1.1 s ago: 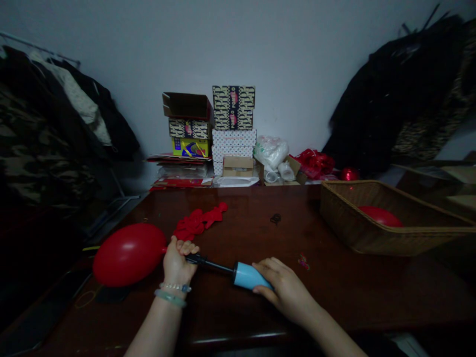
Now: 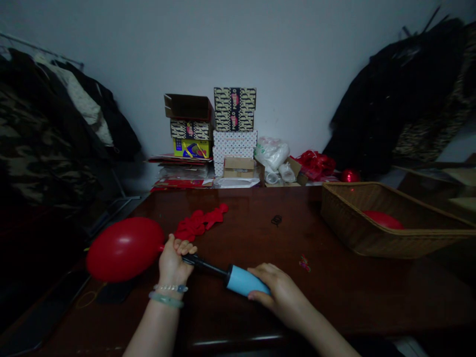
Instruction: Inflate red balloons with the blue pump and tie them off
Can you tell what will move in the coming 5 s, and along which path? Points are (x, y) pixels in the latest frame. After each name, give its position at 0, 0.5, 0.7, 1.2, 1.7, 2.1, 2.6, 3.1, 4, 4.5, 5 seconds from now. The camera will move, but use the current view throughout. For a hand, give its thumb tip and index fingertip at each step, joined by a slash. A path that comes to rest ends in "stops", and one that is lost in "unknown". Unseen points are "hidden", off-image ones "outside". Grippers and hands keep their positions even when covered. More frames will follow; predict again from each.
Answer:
inflated red balloon: (125, 249) (132, 256) (149, 247) (147, 240) (121, 244) (130, 248) (159, 237) (130, 245) (159, 239) (143, 242) (132, 248)
left hand: (177, 234)/(175, 248) (182, 238)/(180, 250) (194, 237)/(193, 253) (191, 232)/(189, 249) (170, 231)/(165, 245) (180, 232)/(176, 246) (200, 231)/(200, 250) (178, 230)/(174, 245) (202, 232)/(201, 251) (190, 232)/(187, 248) (180, 234)/(176, 247)
right hand: (248, 296)/(246, 270) (250, 293)/(246, 272) (247, 294)/(243, 273) (242, 299)/(240, 273) (251, 298)/(247, 275) (250, 294)/(247, 273) (242, 295)/(240, 276) (253, 298)/(248, 278) (244, 293)/(242, 276) (247, 297)/(244, 275) (258, 293)/(251, 277)

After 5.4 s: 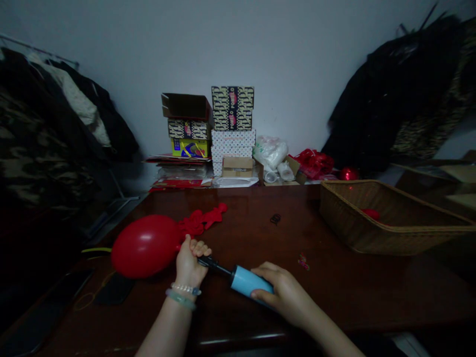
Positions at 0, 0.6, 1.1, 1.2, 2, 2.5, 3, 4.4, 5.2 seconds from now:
inflated red balloon: (147, 246) (151, 243) (122, 255) (124, 252) (153, 245) (125, 250) (131, 253) (122, 249) (149, 243)
left hand: (193, 234)/(190, 249) (195, 231)/(194, 250) (173, 233)/(171, 247) (176, 234)/(173, 247) (200, 233)/(202, 252) (181, 232)/(178, 248) (184, 234)/(183, 249) (175, 234)/(171, 249) (201, 233)/(199, 252)
right hand: (252, 294)/(248, 278) (246, 294)/(242, 274) (256, 297)/(250, 277) (257, 295)/(250, 278) (246, 301)/(244, 275) (255, 298)/(249, 271) (255, 295)/(249, 270) (253, 300)/(246, 275) (244, 299)/(239, 278)

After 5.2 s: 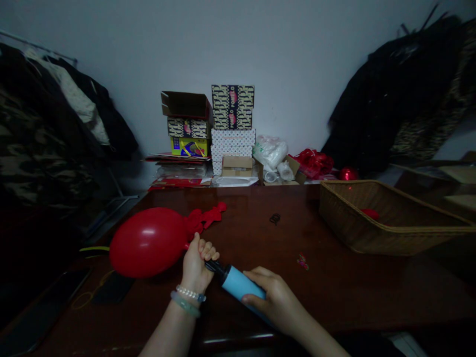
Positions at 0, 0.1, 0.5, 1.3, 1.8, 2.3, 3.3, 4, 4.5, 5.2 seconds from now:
inflated red balloon: (149, 242) (151, 240) (125, 244) (141, 243) (146, 242) (116, 258) (132, 248) (131, 254) (156, 245) (118, 254)
blue hand pump: (237, 284) (237, 284) (240, 281) (241, 283) (237, 281) (245, 282) (238, 279) (248, 277) (241, 278) (246, 282)
left hand: (201, 233)/(199, 251) (201, 231)/(199, 251) (181, 230)/(178, 246) (193, 232)/(191, 249) (197, 231)/(196, 250) (175, 231)/(172, 246) (190, 233)/(186, 248) (189, 237)/(180, 249) (206, 237)/(200, 252) (181, 235)/(171, 246)
right hand: (244, 300)/(239, 278) (244, 299)/(238, 278) (252, 298)/(246, 272) (250, 298)/(244, 276) (244, 297)/(240, 275) (258, 298)/(250, 276) (248, 296)/(243, 271) (258, 291)/(251, 268) (248, 293)/(244, 270) (258, 298)/(250, 275)

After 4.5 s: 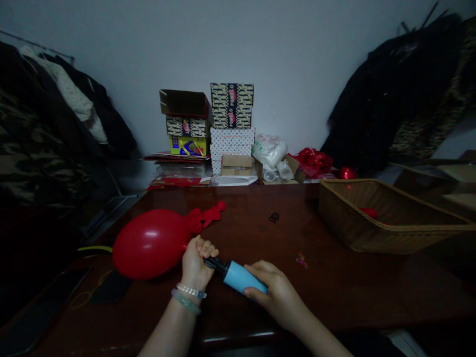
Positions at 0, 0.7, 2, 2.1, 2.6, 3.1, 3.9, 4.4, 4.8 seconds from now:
inflated red balloon: (152, 244) (112, 253) (120, 244) (122, 250) (139, 241) (145, 240) (120, 251) (141, 246) (111, 244)
left hand: (203, 236)/(197, 251) (177, 233)/(167, 245) (181, 233)/(170, 245) (180, 234)/(169, 245) (195, 234)/(185, 248) (201, 234)/(194, 249) (186, 232)/(177, 247) (200, 233)/(193, 249) (178, 232)/(169, 247)
right hand: (244, 292)/(240, 269) (254, 296)/(246, 274) (255, 296)/(248, 275) (257, 296)/(248, 275) (248, 292)/(242, 270) (241, 299)/(240, 267) (250, 297)/(246, 266) (243, 300)/(239, 267) (256, 296)/(249, 264)

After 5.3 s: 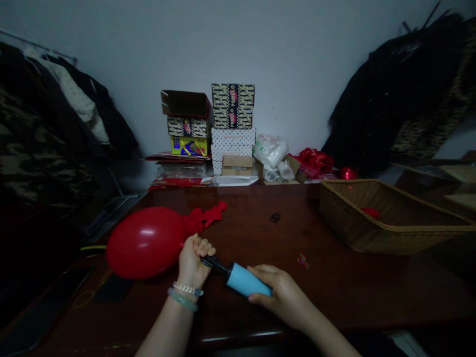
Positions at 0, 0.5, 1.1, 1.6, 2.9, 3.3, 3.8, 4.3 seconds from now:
inflated red balloon: (147, 243) (132, 253) (114, 261) (148, 242) (156, 239) (121, 246) (136, 254) (150, 245)
left hand: (201, 234)/(194, 250) (197, 232)/(190, 248) (185, 234)/(177, 248) (202, 234)/(194, 249) (207, 235)/(200, 250) (186, 233)/(176, 247) (197, 236)/(187, 249) (205, 235)/(197, 250)
right hand: (248, 302)/(243, 270) (250, 300)/(244, 267) (260, 297)/(252, 267) (251, 300)/(245, 268) (249, 302)/(243, 269) (257, 302)/(249, 266) (255, 301)/(248, 267) (249, 303)/(242, 268)

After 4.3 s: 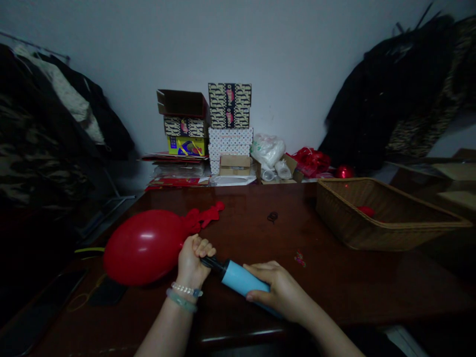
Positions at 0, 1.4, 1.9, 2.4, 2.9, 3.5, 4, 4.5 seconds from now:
inflated red balloon: (145, 247) (142, 248) (112, 253) (143, 243) (136, 248) (128, 252) (145, 244) (125, 248)
left hand: (201, 236)/(193, 251) (198, 234)/(190, 249) (181, 235)/(170, 247) (201, 235)/(192, 250) (193, 233)/(183, 248) (190, 235)/(179, 250) (202, 236)/(193, 251) (184, 235)/(174, 248)
right hand: (245, 302)/(239, 268) (246, 301)/(239, 267) (258, 299)/(249, 265) (249, 301)/(243, 267) (252, 300)/(245, 266) (254, 298)/(247, 265) (245, 302)/(239, 268) (255, 301)/(248, 266)

